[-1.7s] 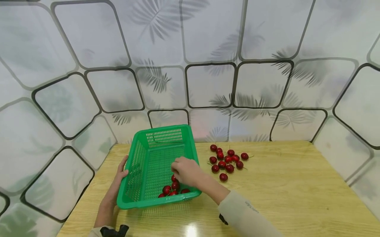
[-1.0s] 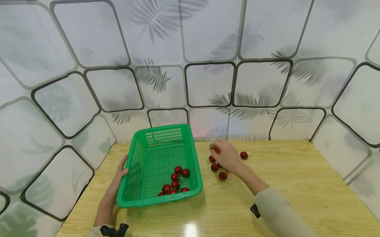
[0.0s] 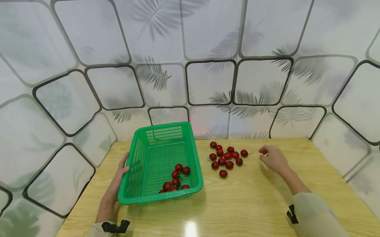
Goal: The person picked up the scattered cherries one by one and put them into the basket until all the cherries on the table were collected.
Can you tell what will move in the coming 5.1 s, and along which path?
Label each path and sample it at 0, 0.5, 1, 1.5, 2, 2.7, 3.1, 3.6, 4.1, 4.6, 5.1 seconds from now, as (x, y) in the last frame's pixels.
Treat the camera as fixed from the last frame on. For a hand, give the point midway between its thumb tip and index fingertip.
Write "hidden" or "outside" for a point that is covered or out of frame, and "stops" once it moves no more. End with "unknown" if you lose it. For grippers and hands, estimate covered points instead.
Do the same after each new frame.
dark red cherry: (244, 153) (244, 153) (244, 153) (244, 153) (246, 159) (245, 158) (246, 156) (245, 148) (238, 144) (222, 142) (211, 145)
right hand: (259, 154) (258, 155) (249, 154) (250, 157) (252, 159) (254, 160) (255, 160) (252, 153) (245, 149) (229, 148) (219, 150)

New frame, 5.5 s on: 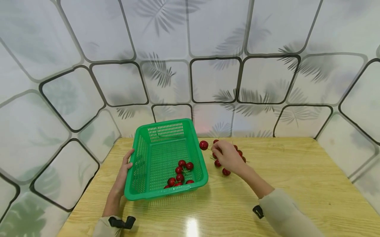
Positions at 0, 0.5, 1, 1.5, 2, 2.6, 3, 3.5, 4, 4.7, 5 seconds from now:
dark red cherry: (204, 145) (180, 153) (165, 163) (165, 165) (171, 169) stops
right hand: (212, 151) (191, 156) (179, 164) (180, 167) (179, 172) (179, 173) (178, 171) (177, 169) (179, 151) (231, 141) (245, 151)

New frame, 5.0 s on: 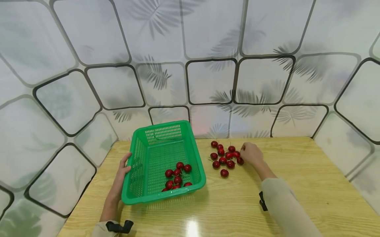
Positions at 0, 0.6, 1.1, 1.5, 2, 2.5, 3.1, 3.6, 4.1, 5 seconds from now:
bright red cherry: (229, 155) (229, 155) (229, 155) (229, 155) (227, 155) (227, 155) (226, 155) (225, 151) (224, 146) (222, 149)
right hand: (242, 152) (246, 156) (235, 160) (234, 162) (234, 161) (232, 161) (232, 157) (231, 153) (229, 151) (228, 152)

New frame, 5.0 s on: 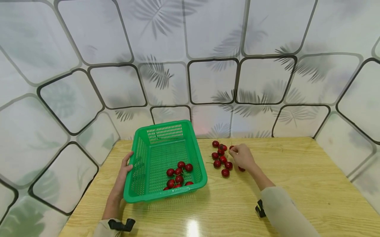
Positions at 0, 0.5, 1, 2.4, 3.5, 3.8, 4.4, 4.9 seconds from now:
bright red cherry: (223, 148) (222, 146) (223, 144) (170, 154) (170, 173) stops
right hand: (229, 152) (229, 148) (229, 147) (178, 158) (179, 175) (179, 175) (174, 170) (197, 147)

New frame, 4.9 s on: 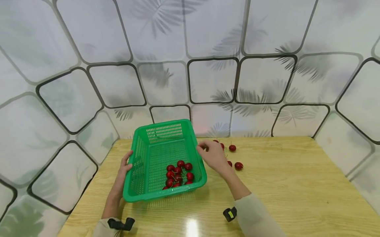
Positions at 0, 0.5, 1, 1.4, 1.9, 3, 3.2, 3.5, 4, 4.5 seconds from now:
dark red cherry: (239, 166) (239, 166) (238, 166) (238, 166) (236, 167) (234, 156) (232, 152) (225, 149) (207, 150) (177, 160)
right hand: (196, 148) (238, 159) (242, 167) (242, 167) (240, 167) (239, 155) (237, 153) (230, 151) (210, 156) (179, 164)

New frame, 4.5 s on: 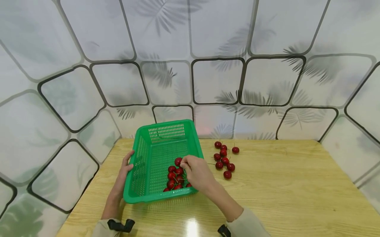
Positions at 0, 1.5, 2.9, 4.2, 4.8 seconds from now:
dark red cherry: (179, 162) (157, 183) stops
right hand: (181, 166) (182, 176) (172, 169) (220, 146) (234, 154)

